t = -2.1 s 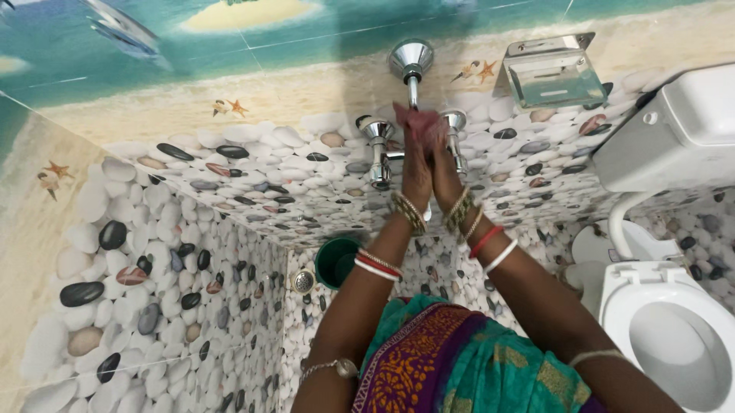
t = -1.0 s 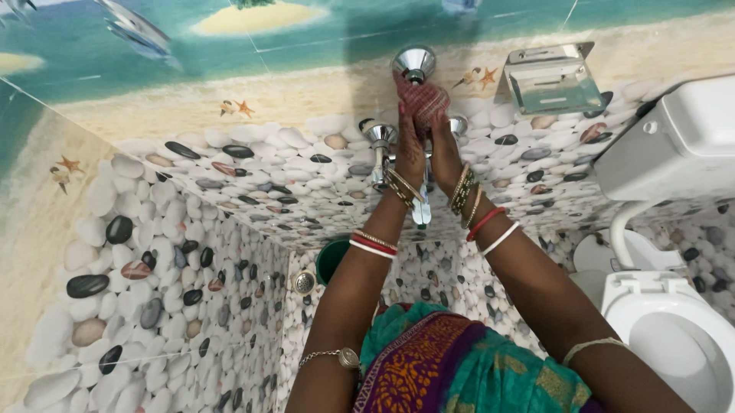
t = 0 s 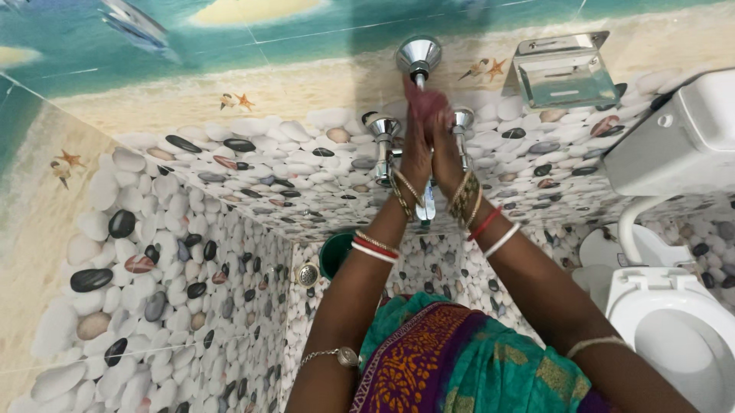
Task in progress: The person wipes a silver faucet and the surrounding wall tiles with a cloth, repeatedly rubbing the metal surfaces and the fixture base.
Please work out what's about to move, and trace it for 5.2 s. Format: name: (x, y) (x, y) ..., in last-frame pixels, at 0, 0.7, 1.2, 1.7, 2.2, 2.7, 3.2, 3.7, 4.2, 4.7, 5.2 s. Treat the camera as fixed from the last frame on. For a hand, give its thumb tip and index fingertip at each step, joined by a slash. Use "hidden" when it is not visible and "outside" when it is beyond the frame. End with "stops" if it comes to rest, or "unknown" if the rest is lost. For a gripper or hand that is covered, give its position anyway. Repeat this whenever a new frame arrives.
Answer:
red checked cloth: (427, 106) (426, 105) (433, 94) (437, 96) (431, 111) (429, 127) (587, 79) (583, 93) (585, 92) (584, 82) (583, 95)
left hand: (418, 121)/(414, 96) (422, 131)/(409, 106) (435, 135)/(418, 105) (424, 122)/(418, 95) (430, 123)/(432, 109) (440, 141)/(431, 114) (554, 103)/(532, 54) (551, 116)/(573, 89) (556, 128)/(566, 98) (554, 123)/(553, 111) (549, 138)/(554, 110)
right hand: (442, 121)/(421, 114) (441, 127)/(436, 108) (440, 128)/(431, 108) (442, 125)/(429, 116) (437, 122)/(424, 144) (441, 138)/(427, 166) (570, 90)/(574, 108) (596, 106)/(596, 87) (578, 115)/(583, 97) (569, 116)/(570, 92) (566, 125)/(571, 107)

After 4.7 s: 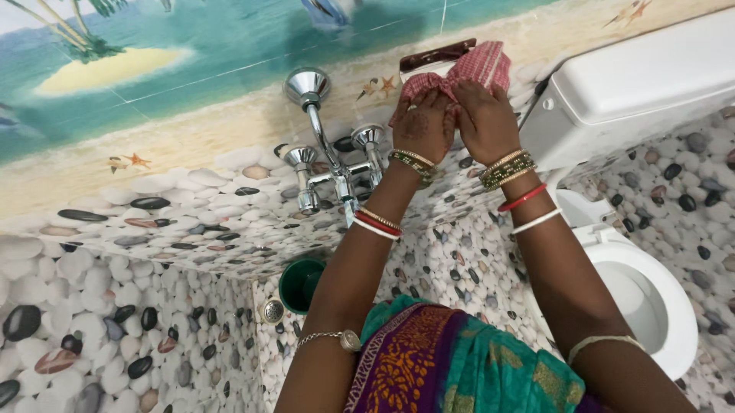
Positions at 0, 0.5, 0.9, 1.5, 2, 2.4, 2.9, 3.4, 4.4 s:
red checked cloth: (464, 76) (467, 87) (466, 91) (467, 85) (467, 89) (467, 88) (467, 85) (465, 77) (464, 84)
left hand: (450, 118)/(448, 106) (452, 132)/(449, 105) (452, 136)/(449, 106) (452, 131)/(450, 103) (454, 141)/(450, 104) (452, 140)/(449, 106) (449, 139)/(449, 103) stops
right hand: (459, 110)/(455, 87) (458, 119)/(459, 101) (459, 122)/(459, 114) (459, 111)/(459, 104) (460, 120)/(460, 113) (459, 120)/(460, 109) (457, 113)/(458, 102) (454, 105)/(455, 100) (458, 124)/(456, 112)

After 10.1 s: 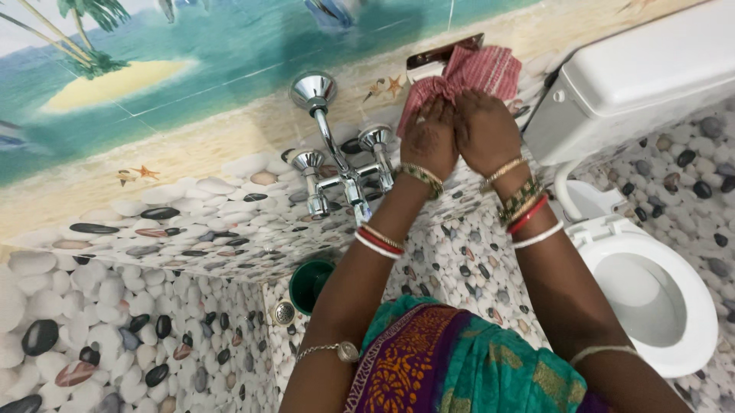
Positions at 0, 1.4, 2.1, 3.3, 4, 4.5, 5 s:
red checked cloth: (466, 77) (322, 139) (335, 144) (341, 154) (332, 134) (339, 150) (354, 181)
left hand: (451, 135)/(447, 103) (316, 168)/(300, 137) (334, 151)/(321, 131) (345, 160)/(336, 146) (328, 143)/(311, 127) (333, 160)/(324, 142) (355, 198)/(350, 177)
right hand: (459, 118)/(458, 96) (339, 151)/(330, 141) (338, 150)/(343, 147) (349, 155)/(347, 153) (345, 137)/(347, 135) (345, 153)/(349, 151) (377, 181)/(369, 179)

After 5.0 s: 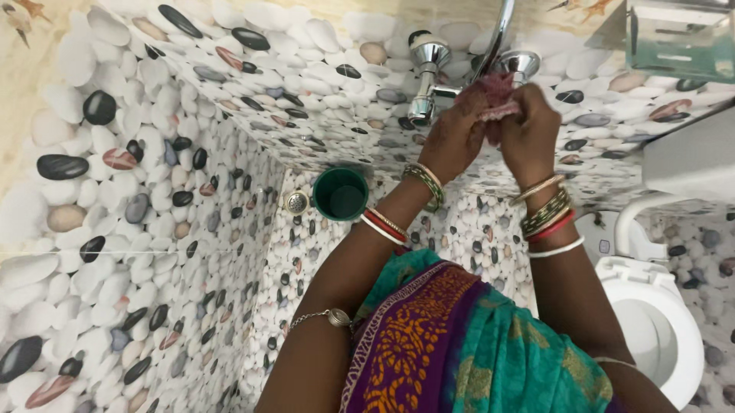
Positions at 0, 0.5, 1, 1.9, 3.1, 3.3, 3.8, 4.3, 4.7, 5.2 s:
red checked cloth: (490, 101) (473, 110) (476, 110) (438, 70) (447, 80) (449, 78) (449, 85) (449, 85) (452, 90) (446, 90)
left hand: (481, 120)/(492, 94) (475, 135)/(477, 102) (480, 126)/(482, 104) (426, 87)/(426, 73) (419, 101)/(429, 91) (420, 93)/(429, 80) (422, 100)/(429, 90) (417, 99)/(423, 89) (417, 102)/(426, 93) (402, 108)/(412, 100)
right hand: (511, 115)/(507, 108) (484, 136)/(485, 123) (490, 122)/(488, 110) (429, 96)/(437, 80) (423, 118)/(428, 87) (429, 102)/(431, 77) (429, 110)/(433, 80) (424, 115)/(428, 86) (426, 114)/(436, 84) (415, 127)/(427, 92)

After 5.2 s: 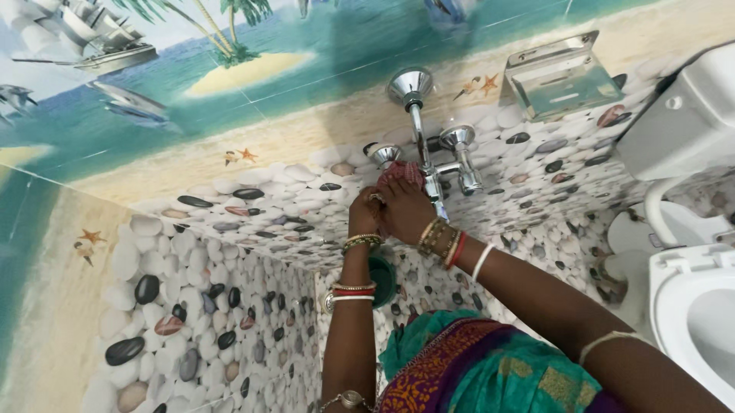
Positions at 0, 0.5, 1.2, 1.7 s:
red checked cloth: (401, 176) (396, 175) (417, 202) (467, 225)
left hand: (374, 200)/(380, 190) (371, 204)/(377, 202) (416, 248)/(426, 230) (454, 242)/(458, 221)
right hand: (384, 214)/(384, 185) (380, 205)/(375, 179) (436, 227)/(419, 209) (479, 224)/(469, 213)

